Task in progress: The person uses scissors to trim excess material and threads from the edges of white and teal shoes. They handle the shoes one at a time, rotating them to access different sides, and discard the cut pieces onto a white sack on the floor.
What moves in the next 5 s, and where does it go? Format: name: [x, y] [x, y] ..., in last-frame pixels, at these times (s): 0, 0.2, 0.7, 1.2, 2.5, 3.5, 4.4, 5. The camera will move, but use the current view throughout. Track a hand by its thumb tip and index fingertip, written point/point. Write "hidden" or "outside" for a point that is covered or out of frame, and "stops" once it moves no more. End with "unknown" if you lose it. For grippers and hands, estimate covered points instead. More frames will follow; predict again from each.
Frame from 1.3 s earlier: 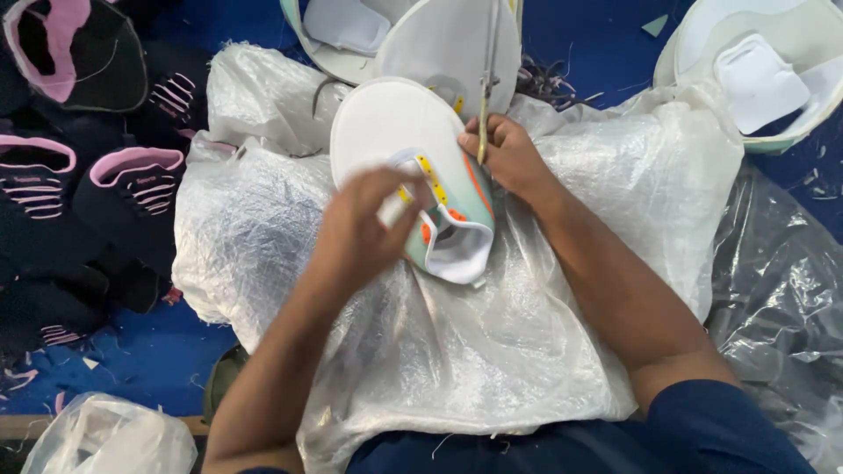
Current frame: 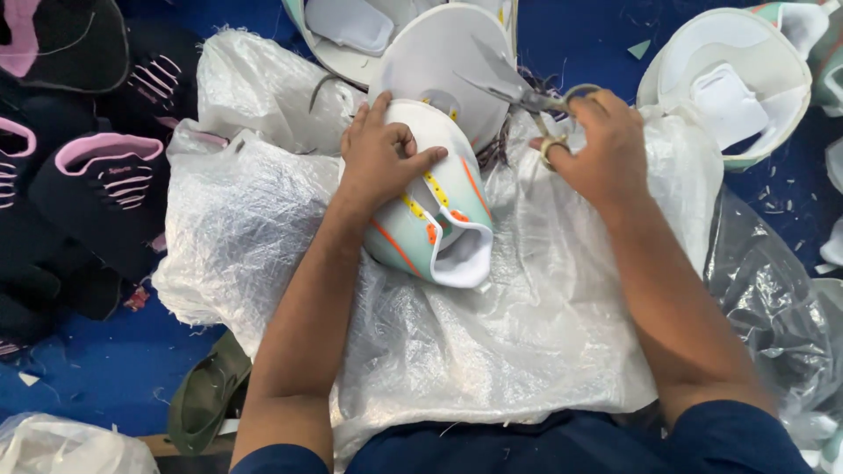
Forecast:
white and teal shoe upper: [424, 195] [425, 193] [430, 196] [419, 181] [423, 181] [423, 178] [469, 151] [412, 89]
metal scissors with brass handles: [533, 103] [514, 128] [510, 124] [519, 152] [517, 132] [482, 171] [531, 107] [547, 103]
left hand: [438, 157]/[407, 161] [435, 152]/[407, 159] [428, 143]/[416, 151] [386, 111]/[380, 124] [399, 176]/[408, 146] [416, 138]/[414, 140] [461, 229]/[460, 158] [403, 172]/[409, 154]
right hand: [534, 145]/[560, 112] [540, 160]/[555, 129] [537, 156]/[542, 124] [509, 173]/[532, 156] [536, 152]/[538, 140] [523, 190]/[515, 171] [520, 142]/[550, 149] [524, 135]/[548, 139]

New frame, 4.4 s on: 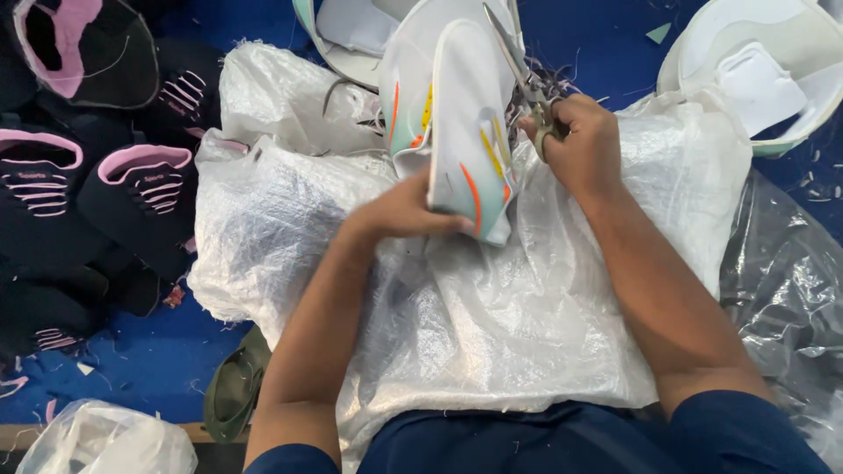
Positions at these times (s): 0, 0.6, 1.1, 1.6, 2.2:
white and teal shoe upper: [468, 138] [404, 78] [428, 83] [441, 98] [439, 97]
metal scissors with brass handles: [531, 90] [547, 84] [515, 106] [475, 154] [464, 156]
left hand: [462, 220]/[460, 147] [400, 164]/[404, 145] [434, 148]/[426, 116] [427, 142]/[426, 113] [426, 117]/[417, 109]
right hand: [521, 127]/[553, 132] [524, 119]/[550, 122] [505, 144]/[543, 141] [504, 169]/[475, 211] [469, 175]/[469, 205]

